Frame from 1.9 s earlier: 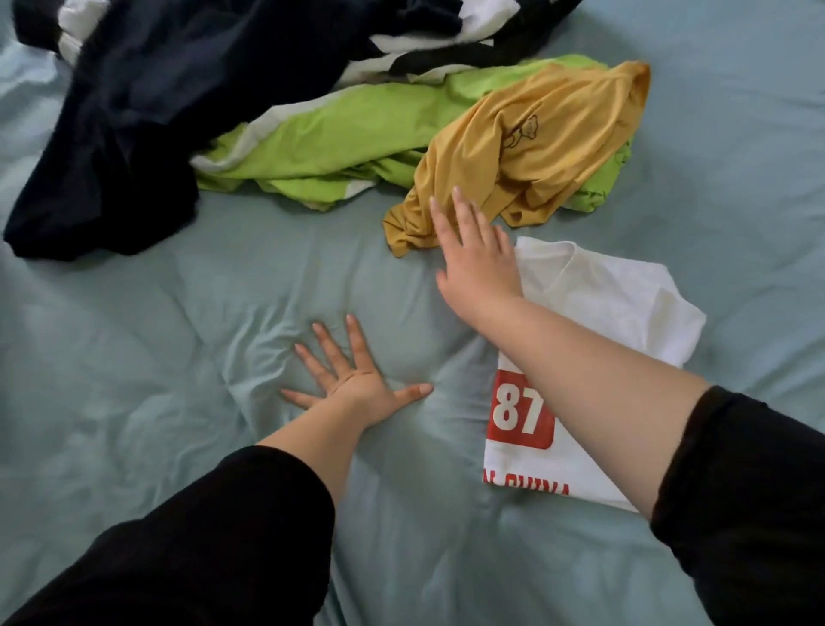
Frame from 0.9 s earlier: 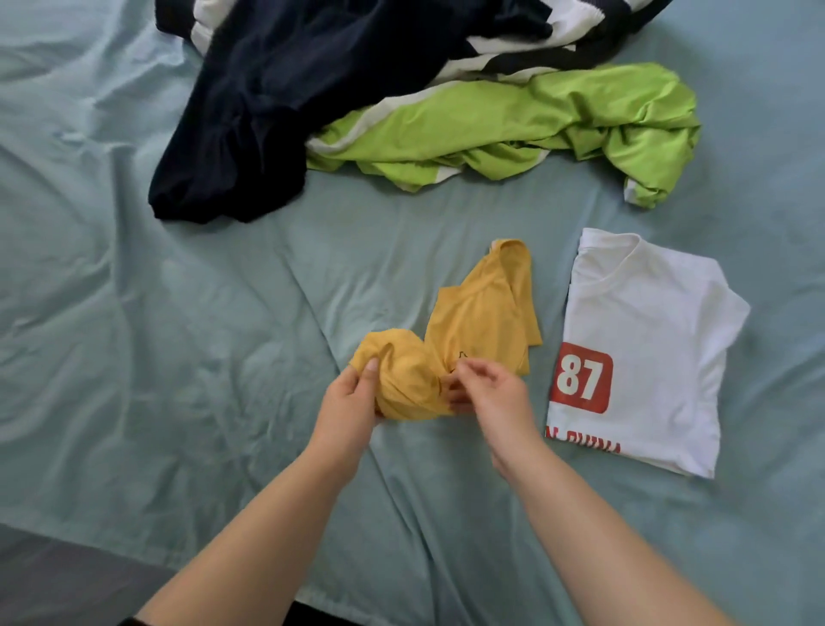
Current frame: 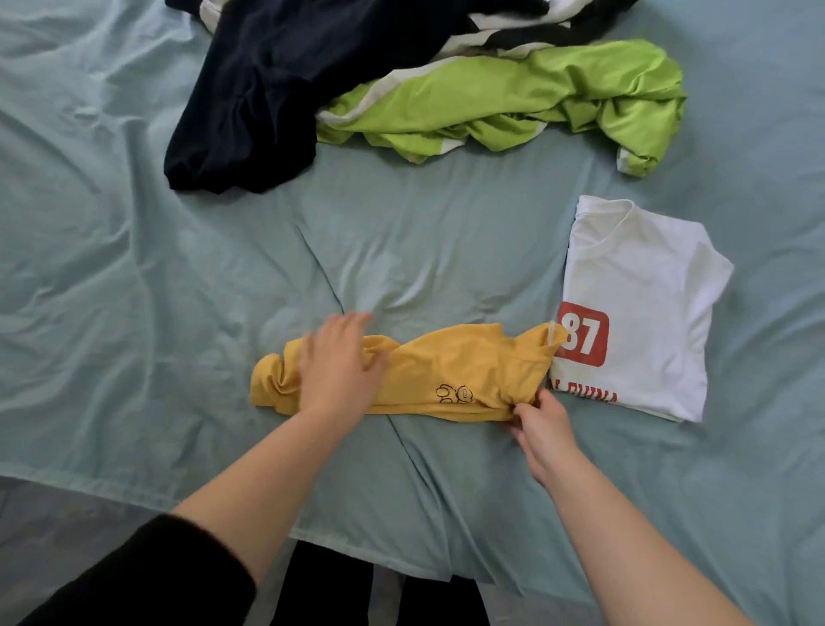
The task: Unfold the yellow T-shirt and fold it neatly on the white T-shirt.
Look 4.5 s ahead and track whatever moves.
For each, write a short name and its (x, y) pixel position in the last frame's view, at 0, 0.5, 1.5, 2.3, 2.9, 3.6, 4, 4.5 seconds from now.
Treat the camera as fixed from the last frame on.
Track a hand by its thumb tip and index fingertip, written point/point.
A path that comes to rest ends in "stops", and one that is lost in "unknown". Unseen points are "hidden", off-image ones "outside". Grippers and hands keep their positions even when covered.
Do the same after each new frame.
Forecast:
yellow T-shirt: (415, 373) (464, 434) (436, 370) (425, 274) (428, 311) (414, 333) (402, 351) (404, 379)
left hand: (381, 351)/(362, 309) (428, 384)/(444, 383) (357, 343)/(349, 342) (412, 329)/(400, 352) (390, 343)/(379, 355) (312, 360)/(311, 382) (299, 439)/(297, 437) (279, 441)/(284, 449)
right hand: (514, 411)/(510, 381) (519, 393)/(509, 374) (553, 317)/(564, 346) (462, 344)/(462, 373) (477, 377)/(492, 384) (512, 426)/(516, 432) (540, 435)/(531, 446) (548, 465)/(541, 466)

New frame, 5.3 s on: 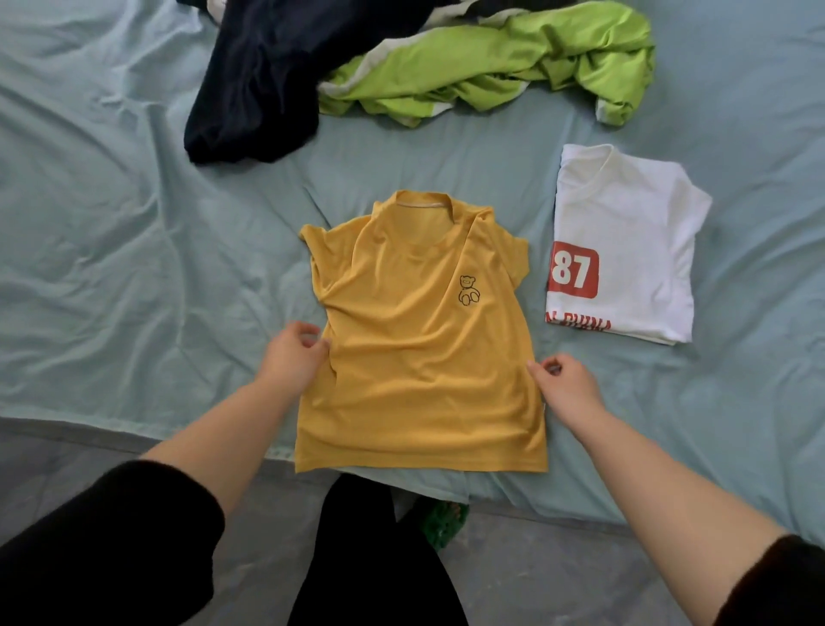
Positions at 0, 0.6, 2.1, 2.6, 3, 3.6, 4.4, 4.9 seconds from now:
yellow T-shirt: (420, 333) (423, 331) (424, 313) (428, 288) (419, 289) (425, 293) (424, 312) (428, 311)
left hand: (327, 335)/(316, 329) (358, 220)/(352, 220) (365, 188)/(365, 187) (381, 190)/(385, 150) (380, 266)/(372, 205) (341, 369)/(312, 343) (289, 421)/(293, 424) (323, 407)/(305, 374)
right hand: (525, 359)/(536, 372) (494, 211)/(504, 230) (496, 222)/(498, 213) (484, 188)/(488, 174) (424, 274)/(448, 224) (521, 386)/(540, 378) (537, 463)/(550, 463) (529, 431)/(539, 428)

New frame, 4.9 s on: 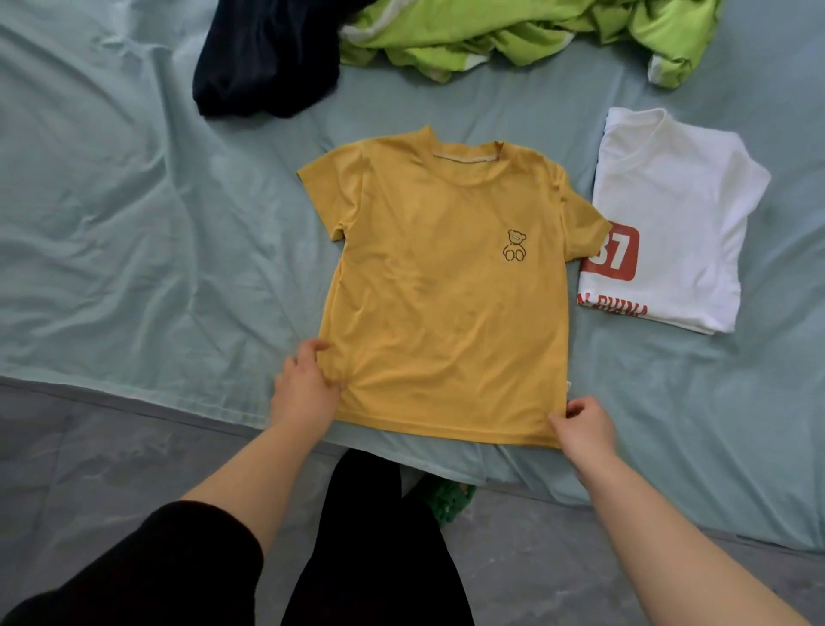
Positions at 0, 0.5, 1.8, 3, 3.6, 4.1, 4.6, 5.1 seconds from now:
yellow T-shirt: (451, 287) (441, 297) (439, 283) (459, 279) (452, 277) (456, 267) (442, 271) (448, 249)
left hand: (338, 382)/(321, 347) (332, 205)/(326, 216) (497, 294)/(465, 215) (532, 145)/(539, 146) (548, 215)/(544, 151) (517, 349)/(528, 268) (438, 408)/(463, 386) (322, 285)/(336, 296)
right hand: (551, 416)/(561, 413) (431, 277)/(448, 231) (615, 227)/(614, 244) (624, 162)/(599, 167) (575, 237)/(582, 254) (535, 325)/(554, 334) (511, 437)/(504, 417) (549, 308)/(551, 313)

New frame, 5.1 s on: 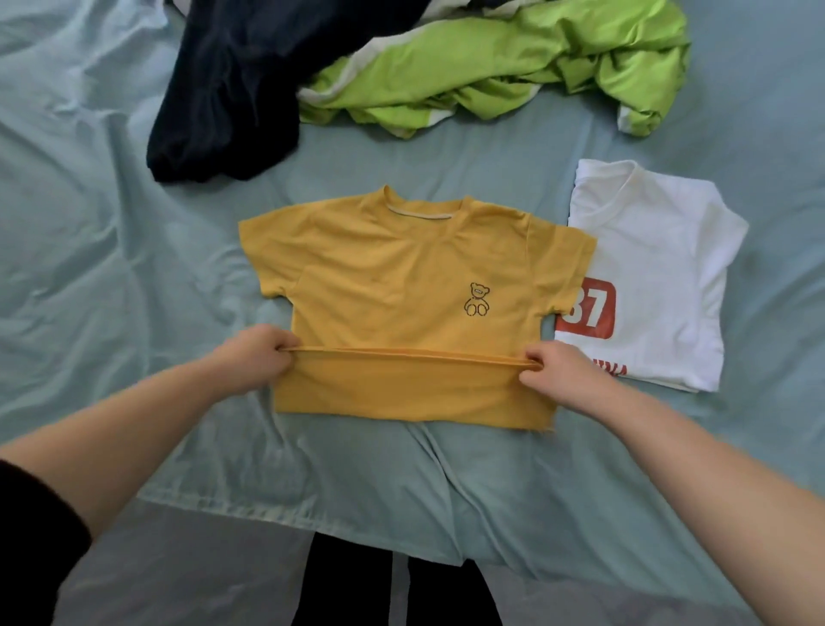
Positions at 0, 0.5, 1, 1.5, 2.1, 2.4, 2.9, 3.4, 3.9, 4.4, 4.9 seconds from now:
yellow T-shirt: (415, 312) (417, 275) (419, 268) (411, 268) (425, 242) (421, 236) (406, 265) (415, 268) (400, 254) (399, 251) (387, 268)
left hand: (281, 359)/(297, 369) (305, 202)/(299, 215) (418, 319)/(407, 238) (476, 289)/(483, 260) (577, 244)/(559, 249) (536, 233)/(547, 235) (524, 290)/(527, 238) (333, 294)/(292, 261) (293, 274)/(273, 284) (295, 299)/(301, 288) (301, 295)/(318, 290)
right hand: (523, 374)/(525, 379) (536, 213)/(533, 225) (442, 297)/(458, 244) (566, 296)/(579, 301) (554, 294)/(557, 294) (548, 325)/(534, 306) (526, 354)/(522, 325) (378, 287)/(374, 283) (288, 245)/(299, 237) (314, 218)/(315, 208) (331, 206)/(324, 210)

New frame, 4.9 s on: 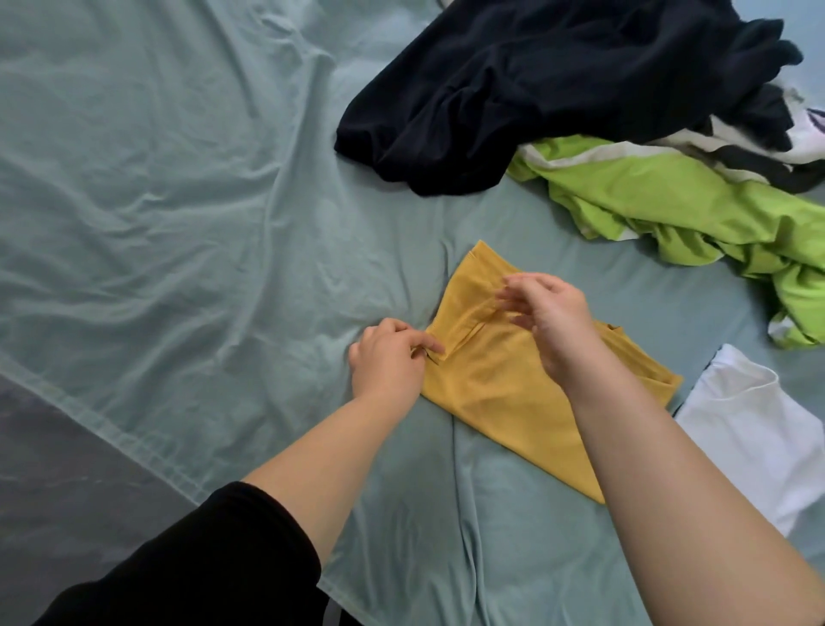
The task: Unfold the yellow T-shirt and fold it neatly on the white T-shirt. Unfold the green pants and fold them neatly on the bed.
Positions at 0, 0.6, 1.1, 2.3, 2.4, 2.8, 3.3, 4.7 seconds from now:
yellow T-shirt: (528, 368) (550, 349) (574, 396) (575, 400) (576, 399) (592, 413) (604, 422) (726, 468)
left hand: (420, 341)/(443, 347) (444, 335)/(425, 325) (506, 400)/(510, 392) (607, 401)/(623, 355) (611, 403)/(626, 354) (588, 447)/(570, 366) (618, 414)/(630, 424) (586, 335)/(524, 258)
right hand: (509, 281)/(500, 281) (440, 278)/(467, 307) (549, 349)/(547, 340) (622, 424)/(646, 389) (617, 421)/(649, 387) (636, 466)/(658, 440) (638, 459)/(631, 449) (725, 430)/(726, 418)

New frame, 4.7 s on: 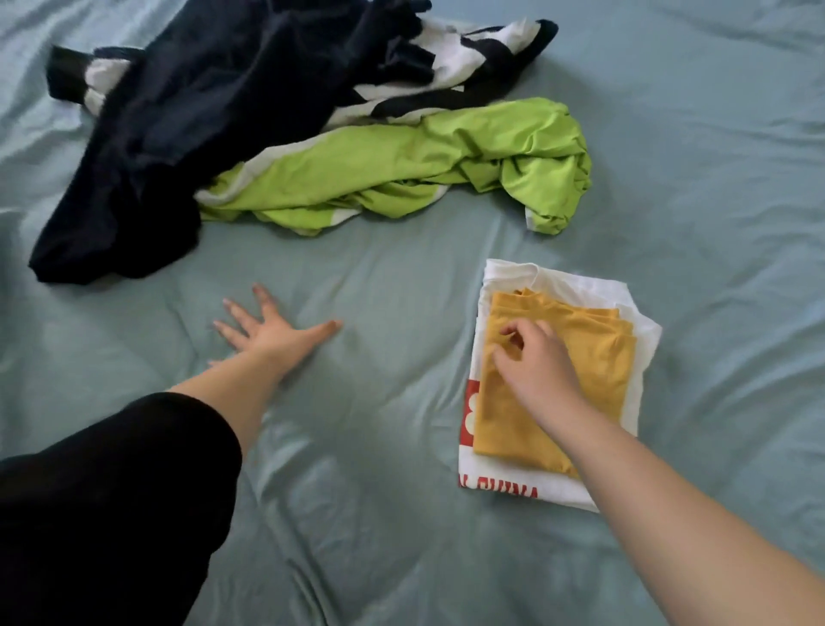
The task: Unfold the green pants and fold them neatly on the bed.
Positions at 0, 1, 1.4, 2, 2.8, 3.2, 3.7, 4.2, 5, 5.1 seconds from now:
green pants with white stripes: (400, 161) (388, 208) (346, 261) (302, 470) (281, 584) outside (247, 572) (215, 518) (251, 472) (222, 429)
left hand: (343, 321)/(258, 283) (337, 294)/(225, 293) (269, 358)/(267, 339) (247, 502)/(250, 468) (378, 530)/(398, 474) (369, 504)/(389, 477) (155, 440)/(148, 438) (169, 431)/(183, 402) (99, 334)/(122, 316) (61, 264)/(74, 259)
right hand: (495, 341)/(499, 330) (363, 242)/(364, 252) (324, 305)/(329, 320) (307, 478)/(348, 467) (433, 499)/(444, 461) (492, 486)/(407, 490) (412, 468)/(405, 483) (298, 359)/(279, 355) (379, 349)/(372, 335) (382, 291)/(376, 277)

